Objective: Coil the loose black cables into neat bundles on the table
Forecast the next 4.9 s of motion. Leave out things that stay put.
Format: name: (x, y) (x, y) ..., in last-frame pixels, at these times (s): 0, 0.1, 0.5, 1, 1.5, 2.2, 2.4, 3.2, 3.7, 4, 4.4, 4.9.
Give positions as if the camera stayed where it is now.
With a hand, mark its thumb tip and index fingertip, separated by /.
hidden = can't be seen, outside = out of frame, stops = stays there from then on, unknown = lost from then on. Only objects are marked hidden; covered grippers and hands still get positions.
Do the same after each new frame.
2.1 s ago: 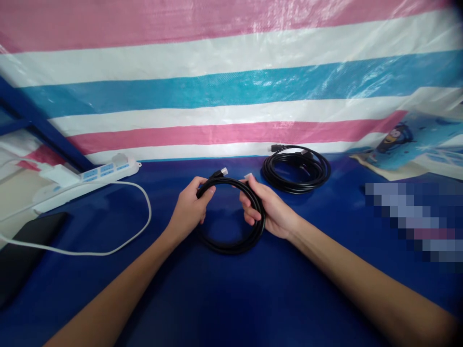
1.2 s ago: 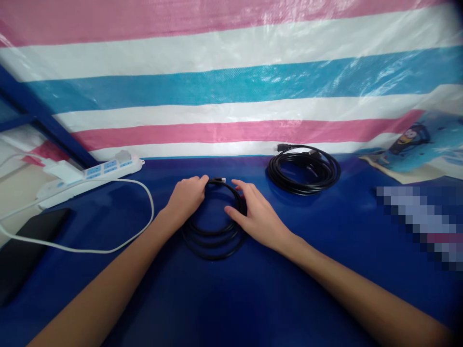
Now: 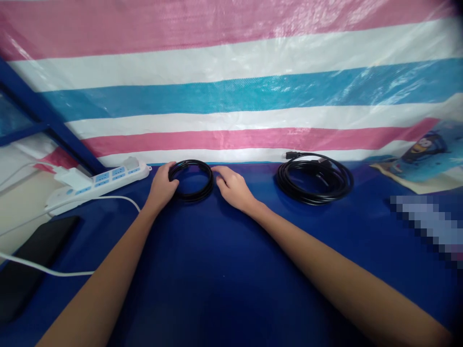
black HDMI cable: (315, 174) (315, 174) (314, 173) (320, 176) (314, 240) (254, 243) (257, 242) (256, 245) (271, 246) (271, 250) (268, 248) (308, 256)
left hand: (177, 175)/(176, 160) (183, 177)/(186, 167) (204, 194)/(206, 188) (219, 209)/(224, 204) (278, 223)/(280, 217) (225, 207)/(224, 217) (226, 203)/(232, 205) (233, 209)/(234, 196) (303, 336)/(275, 303) outside/(283, 331) (280, 299)/(250, 306) (294, 325)/(253, 291)
right hand: (218, 179)/(211, 171) (233, 189)/(223, 183) (307, 191)/(307, 190) (323, 183)/(316, 178) (263, 294)/(257, 282) (312, 180)/(311, 183) (336, 173)/(327, 181) (309, 199)/(303, 188) (305, 211)/(289, 190) (292, 207)/(283, 199) (287, 220)/(273, 197) (307, 223)/(294, 225)

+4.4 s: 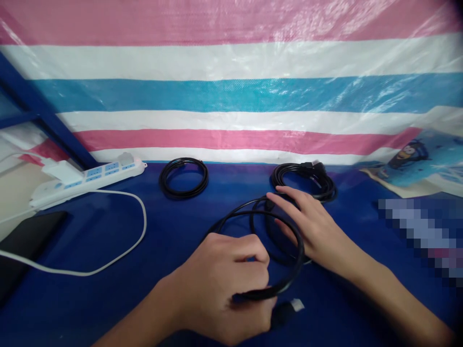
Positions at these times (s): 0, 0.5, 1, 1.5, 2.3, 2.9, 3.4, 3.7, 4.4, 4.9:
black HDMI cable: (262, 246) (302, 253) (291, 235) (295, 229) (330, 151) (319, 205) (336, 129) (308, 130) (307, 122) (253, 94)
left hand: (273, 294)/(243, 300) (286, 320)/(246, 288) (261, 271)/(245, 273) (257, 230)/(247, 236) (300, 153)/(315, 169) (359, 96)/(304, 155) (331, 74)/(287, 125) (277, 42)/(289, 90) (295, 2)/(259, 50) (195, 65)/(199, 90)
right hand: (281, 219)/(269, 196) (301, 221)/(288, 222) (335, 187)/(337, 160) (353, 187)/(352, 169) (368, 113)/(370, 95) (298, 128)/(296, 129) (391, 9)/(351, 88) (367, 24)/(333, 70) unknown

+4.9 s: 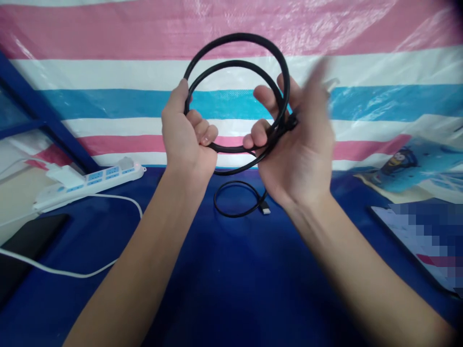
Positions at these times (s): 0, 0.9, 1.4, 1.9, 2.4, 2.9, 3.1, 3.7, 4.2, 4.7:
black HDMI cable: (237, 111) (263, 147) (274, 135) (281, 180) (280, 165) (269, 183) (268, 140) (263, 117) (250, 130) (243, 175)
left hand: (187, 84)/(190, 107) (241, 58)/(234, 116) (240, 61)/(253, 115) (283, 97)/(260, 142) (291, 73)/(259, 118) (264, 167)/(258, 176) (249, 118)/(261, 114) (239, 97)/(213, 103) (222, 112)/(228, 107) (239, 149)/(244, 156)
right hand: (289, 72)/(264, 92) (279, 100)/(309, 114) (306, 70)/(313, 91) (269, 145)/(275, 163) (274, 126)/(268, 119) (267, 151)/(265, 159) (289, 113)/(271, 105) (290, 106)/(289, 70) (279, 99)/(274, 105) (244, 148)/(232, 130)

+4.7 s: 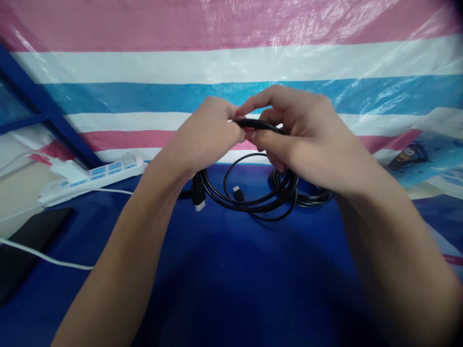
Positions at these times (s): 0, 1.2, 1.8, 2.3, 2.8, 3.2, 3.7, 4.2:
black HDMI cable: (248, 169) (257, 144) (236, 89) (261, 110) (249, 129) (281, 75) (266, 115) (258, 164)
left hand: (243, 142)/(249, 149) (249, 110)/(254, 92) (200, 93)/(179, 104) (235, 97)/(233, 104) (242, 133)/(241, 138) (196, 39)/(213, 20) (262, 13)/(262, 80) (297, 134)/(265, 153)
right hand: (250, 141)/(237, 122) (281, 63)/(269, 126) (383, 32)/(271, 71) (283, 95)/(281, 77) (269, 113)/(263, 90) (323, 77)/(329, 50) (288, 105)/(288, 94) (263, 159)/(277, 171)

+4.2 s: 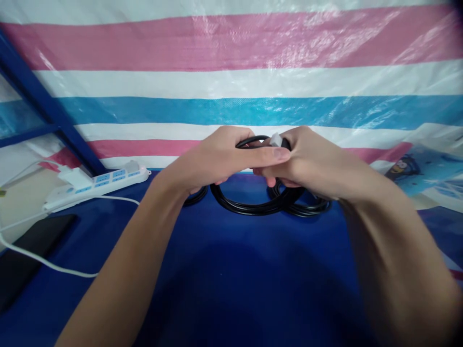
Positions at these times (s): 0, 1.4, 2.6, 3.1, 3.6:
black HDMI cable: (255, 176) (257, 177) (183, 178) (187, 180) (190, 180)
left hand: (289, 152)/(260, 167) (265, 160)/(258, 167) (175, 177)/(170, 177) (178, 180)/(171, 174) (177, 180)/(170, 177)
right hand: (259, 171)/(273, 183) (267, 141)/(270, 131) (192, 173)/(196, 172) (197, 176)/(203, 174) unknown

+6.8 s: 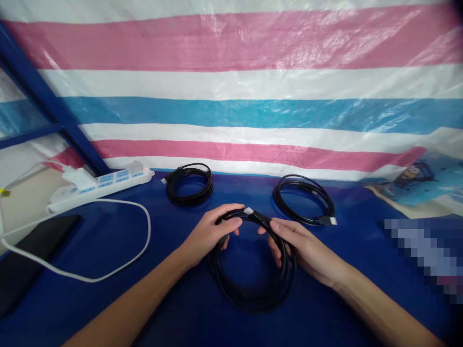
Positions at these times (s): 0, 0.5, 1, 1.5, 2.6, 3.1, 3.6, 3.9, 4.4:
black HDMI cable: (253, 255) (255, 252) (249, 234) (250, 221) (252, 234) (251, 244) (340, 270) (259, 232) (261, 205)
left hand: (243, 217)/(245, 206) (232, 222)/(235, 201) (220, 202)/(219, 196) (223, 203)/(226, 197) (223, 218)/(230, 209) (225, 192)/(233, 189) unknown
right hand: (270, 219)/(261, 234) (272, 220)/(264, 212) (269, 242)/(262, 204) (281, 216)/(283, 194) (254, 266)/(257, 267) (273, 255)/(270, 258) unknown

